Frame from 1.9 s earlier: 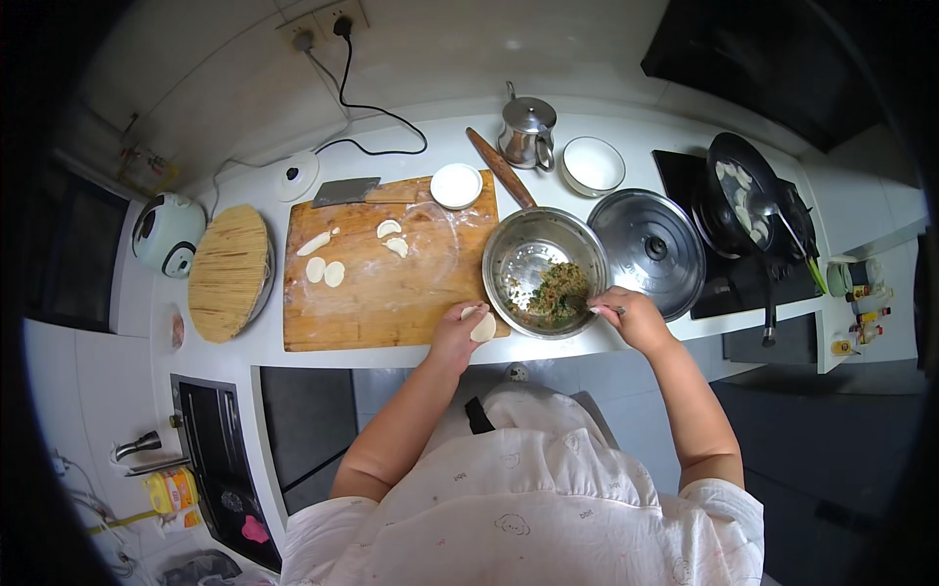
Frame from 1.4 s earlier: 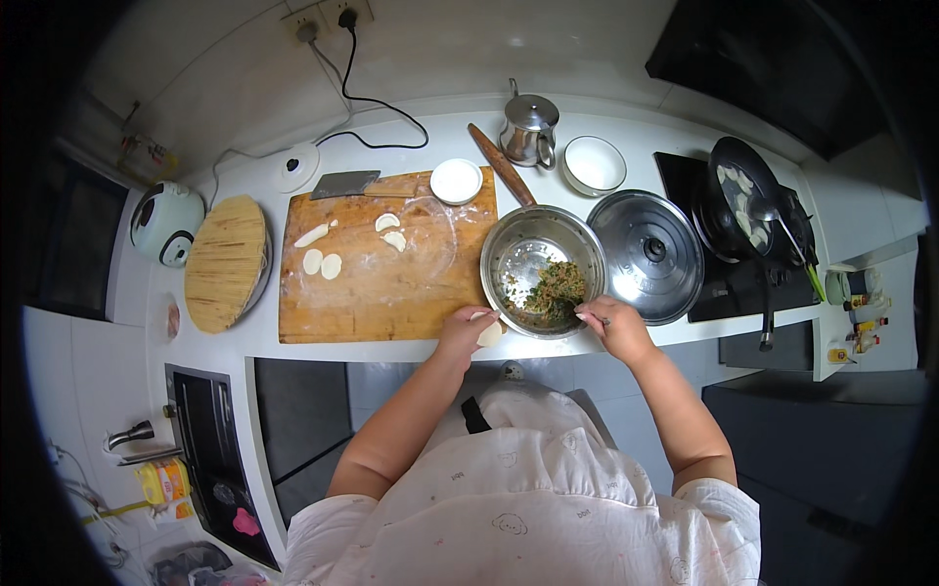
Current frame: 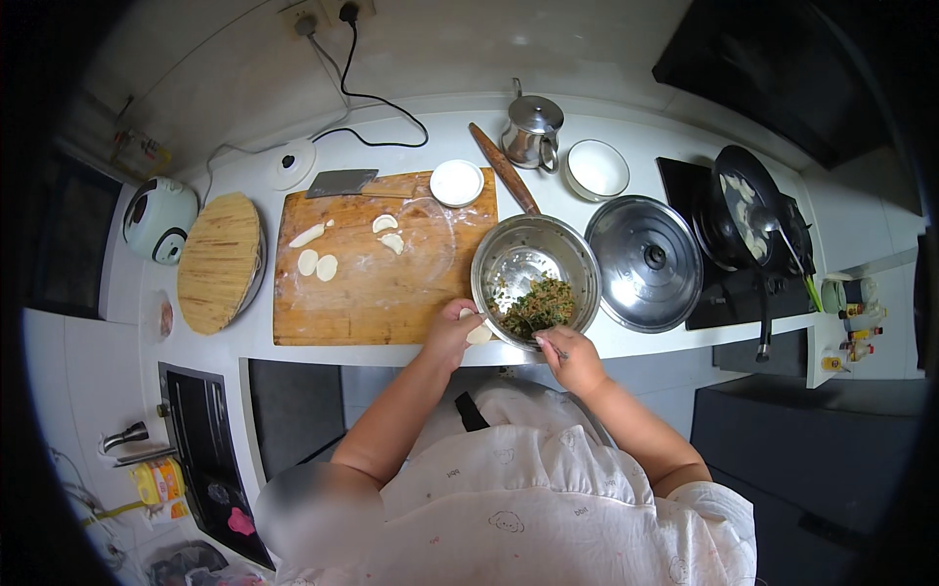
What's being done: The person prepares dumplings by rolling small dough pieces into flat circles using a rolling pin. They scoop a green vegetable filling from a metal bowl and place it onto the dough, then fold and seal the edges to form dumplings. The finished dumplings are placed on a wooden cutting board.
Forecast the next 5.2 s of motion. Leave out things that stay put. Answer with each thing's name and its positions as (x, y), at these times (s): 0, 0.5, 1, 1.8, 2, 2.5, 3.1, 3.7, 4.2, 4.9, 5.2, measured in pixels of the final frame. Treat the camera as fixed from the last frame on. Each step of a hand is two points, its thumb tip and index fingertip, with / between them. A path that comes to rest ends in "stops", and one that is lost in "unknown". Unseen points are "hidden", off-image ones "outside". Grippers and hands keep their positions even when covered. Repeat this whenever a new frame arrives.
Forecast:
dumpling wrapper: (478, 331) (478, 330) (486, 335) (487, 336) (487, 340) (480, 289) (482, 274) (483, 259) (483, 262) (519, 273) (535, 292)
metal spoon: (537, 340) (531, 335) (554, 301) (526, 332) (530, 306) (560, 276) (532, 295) (576, 297) (568, 283) (559, 295) (582, 276)
left hand: (480, 316)/(475, 309) (483, 314)/(476, 309) (487, 318)/(480, 314) (486, 320)/(481, 317) (481, 323)/(478, 317) (463, 274)/(477, 268) (482, 249)/(505, 247) (451, 242)/(485, 241) (457, 236)/(489, 241) (500, 240)/(531, 253) (521, 257)/(550, 272)
right hand: (544, 343)/(540, 338) (538, 333)/(531, 331) (571, 300)/(559, 298) (535, 331)/(528, 325) (546, 302)/(532, 303) (588, 277)/(570, 273) (539, 329)/(533, 313) (583, 313)/(575, 295) (589, 281)/(576, 281) (572, 313)/(581, 286) (554, 315)/(556, 306)

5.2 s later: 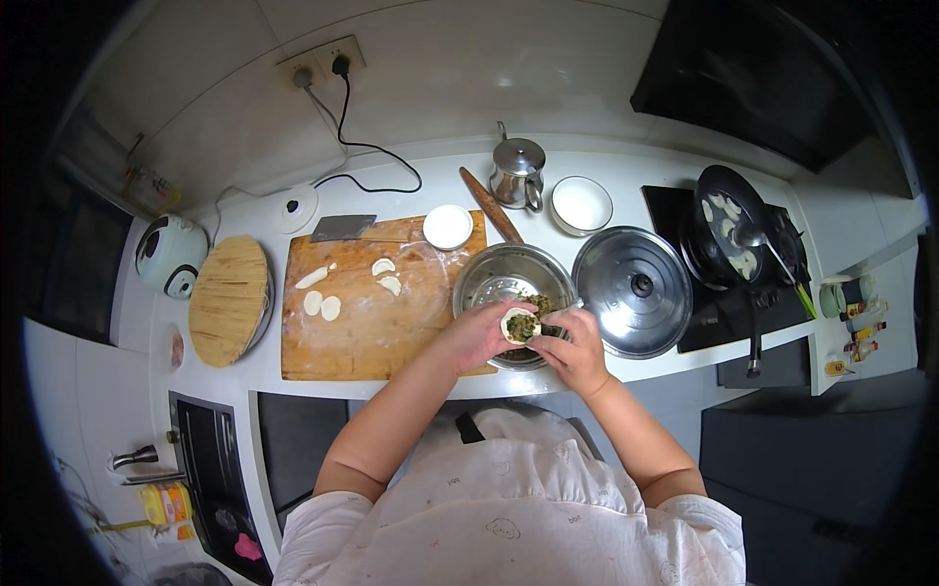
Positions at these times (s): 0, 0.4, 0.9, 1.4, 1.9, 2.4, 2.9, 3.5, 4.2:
dumpling wrapper: (519, 327) (518, 333) (519, 344) (511, 340) (496, 329) (505, 318) (512, 319) (513, 315) (511, 322)
left hand: (506, 295)/(534, 308) (507, 305)/(534, 313) (529, 358)/(536, 325) (524, 354)/(524, 305) (506, 338)/(506, 312) (504, 331)/(502, 303) (506, 330)/(510, 304) (510, 322)/(514, 297) (507, 331)/(513, 307)
right hand: (537, 348)/(537, 339) (535, 353)/(535, 345) (531, 341)/(538, 331) (525, 341)/(523, 327) (518, 333)/(514, 320) (523, 332)/(529, 314) (528, 328)/(536, 313) (533, 320)/(535, 311) (534, 321)/(534, 314)

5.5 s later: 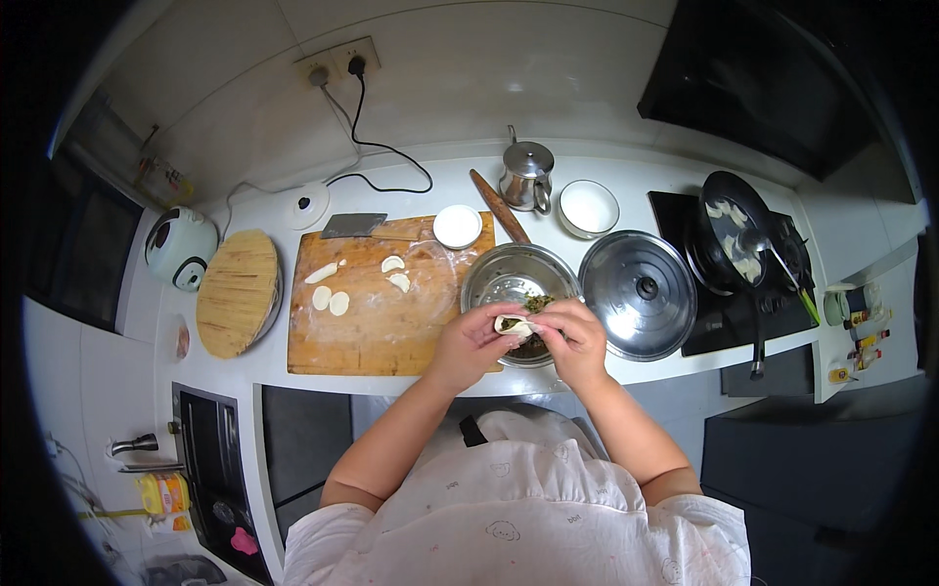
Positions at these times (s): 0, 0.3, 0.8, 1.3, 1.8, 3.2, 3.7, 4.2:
dumpling wrapper: (514, 327) (510, 321) (514, 328) (516, 333) (519, 328) (489, 345) (428, 314) (373, 281)
left hand: (515, 341)/(519, 305) (513, 336)/(513, 291) (517, 342)/(522, 296) (524, 344)/(525, 305) (516, 339)/(525, 318) (498, 348)/(504, 334) (434, 317)/(443, 293) (379, 283)/(386, 269)
right hand: (534, 329)/(535, 317) (530, 337)/(530, 316) (527, 340)/(528, 327) (528, 334)/(532, 324) (526, 332)/(525, 313) (491, 337)/(484, 326) (441, 309)/(447, 309) (390, 283)/(401, 291)

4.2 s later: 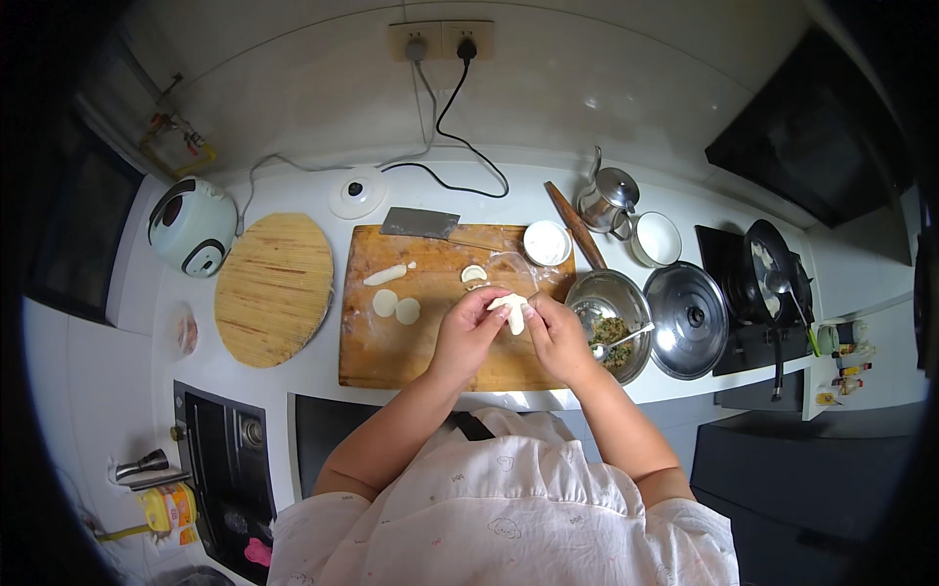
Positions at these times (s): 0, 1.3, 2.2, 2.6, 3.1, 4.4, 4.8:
dumpling wrapper: (511, 309) (472, 314) (446, 338) (517, 301) stops
round dough wrapper: (408, 311) (408, 311) (408, 311) (408, 311) (408, 312) (432, 336) (437, 336)
wooden rolling pin: (577, 227) (577, 227) (577, 227) (577, 227) (577, 227) (579, 226) (576, 199)
left hand: (506, 308)/(511, 292) (453, 291)/(482, 298) (436, 321)/(456, 329) (384, 312)/(392, 308) (371, 323)/(375, 320) (435, 355)/(423, 322) (435, 365)/(429, 336)
right hand: (525, 311)/(533, 319) (482, 321)/(490, 312) (456, 344)/(449, 327) (520, 302)/(522, 289) (419, 302)/(420, 296) (592, 260)/(603, 244) (591, 237)/(597, 219)

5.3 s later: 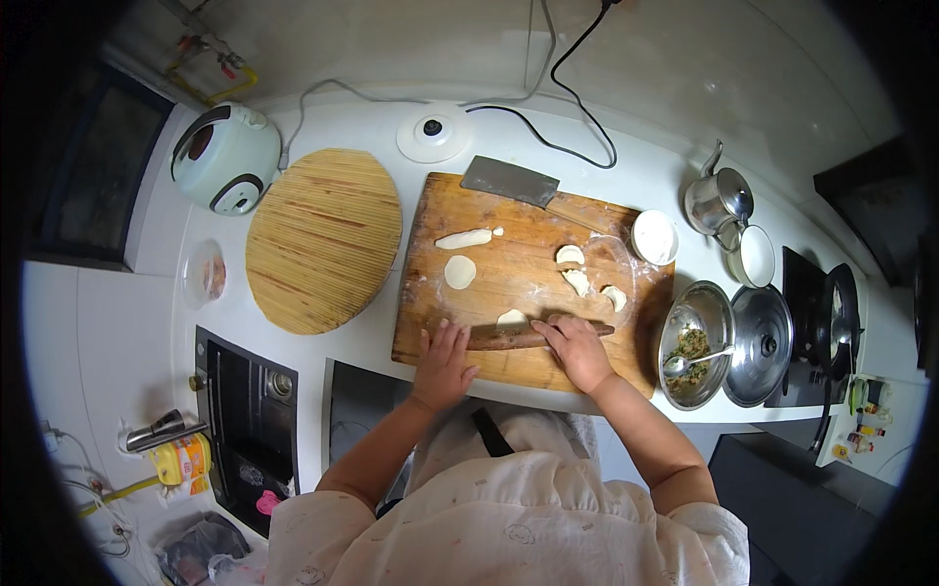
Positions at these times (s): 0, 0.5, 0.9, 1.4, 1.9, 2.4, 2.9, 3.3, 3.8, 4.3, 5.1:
wooden rolling pin: (516, 334) (507, 303) (502, 306) (514, 312) (508, 357) (515, 340) (513, 347) (524, 373) (513, 345) (509, 349) (701, 225)
left hand: (471, 365)/(460, 327) (483, 302)/(470, 259) (476, 311)/(461, 268) (491, 311)/(487, 268) (516, 318)/(516, 307) (484, 342)/(488, 304) (487, 361)/(490, 320) (508, 322)/(504, 305) (480, 365)/(477, 323) (481, 351)/(477, 317) (502, 303)/(504, 290)
right hand: (556, 343)/(540, 321) (529, 298)/(540, 254) (521, 311)/(533, 265) (539, 325)/(569, 286) (530, 374)/(529, 350) (539, 359)/(545, 329) (535, 372)/(545, 334) (560, 388)/(554, 368) (543, 352)/(536, 326) (532, 371)/(537, 333) (713, 272)/(724, 254)

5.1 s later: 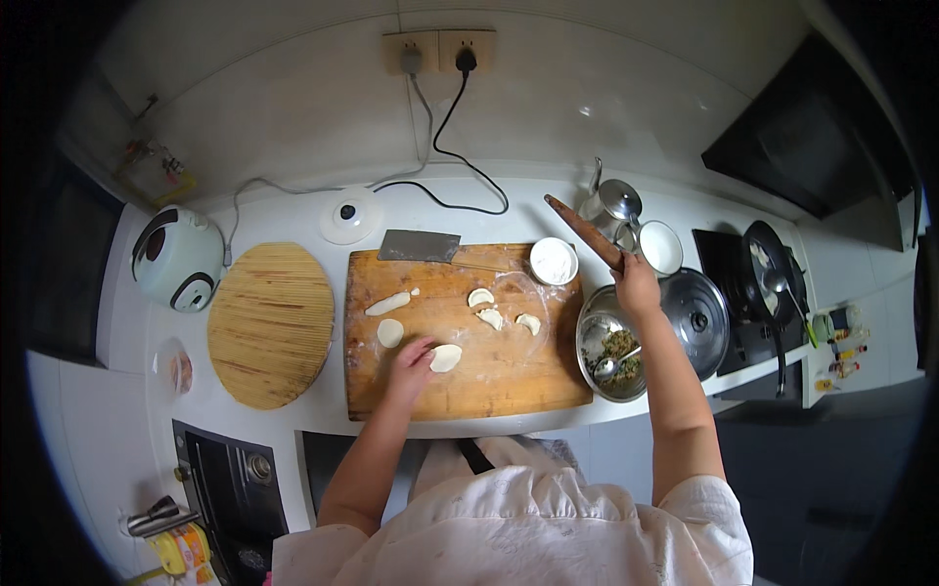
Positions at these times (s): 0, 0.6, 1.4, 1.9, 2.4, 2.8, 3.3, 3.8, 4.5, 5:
round dough wrapper: (445, 357) (475, 368) (548, 351) (541, 380) (544, 382) (552, 390) (566, 403) (572, 405) (563, 404) (594, 349)
wooden rolling pin: (591, 237) (565, 228) (580, 239) stops
metal spoon: (622, 359) (622, 359) (623, 353) (620, 353) (618, 353) (653, 360) (643, 379) (632, 390) (620, 364) (655, 347)
left hand: (433, 352)/(433, 341) (462, 367)/(445, 344) (528, 349)/(527, 337) (526, 371)/(532, 360) (528, 374)/(534, 365) (538, 379)/(545, 371) (553, 390)/(561, 383) (560, 393)/(569, 385) (552, 393)/(556, 381) (573, 337)/(583, 327)
right hand: (616, 274)/(623, 256) (588, 252)/(585, 232) (649, 339)/(652, 331) (644, 342)/(654, 339) (626, 341)/(630, 335) (655, 363)/(651, 359) (641, 384)/(638, 376) (635, 392)/(630, 387) (632, 360)/(618, 359) (671, 346)/(655, 342)

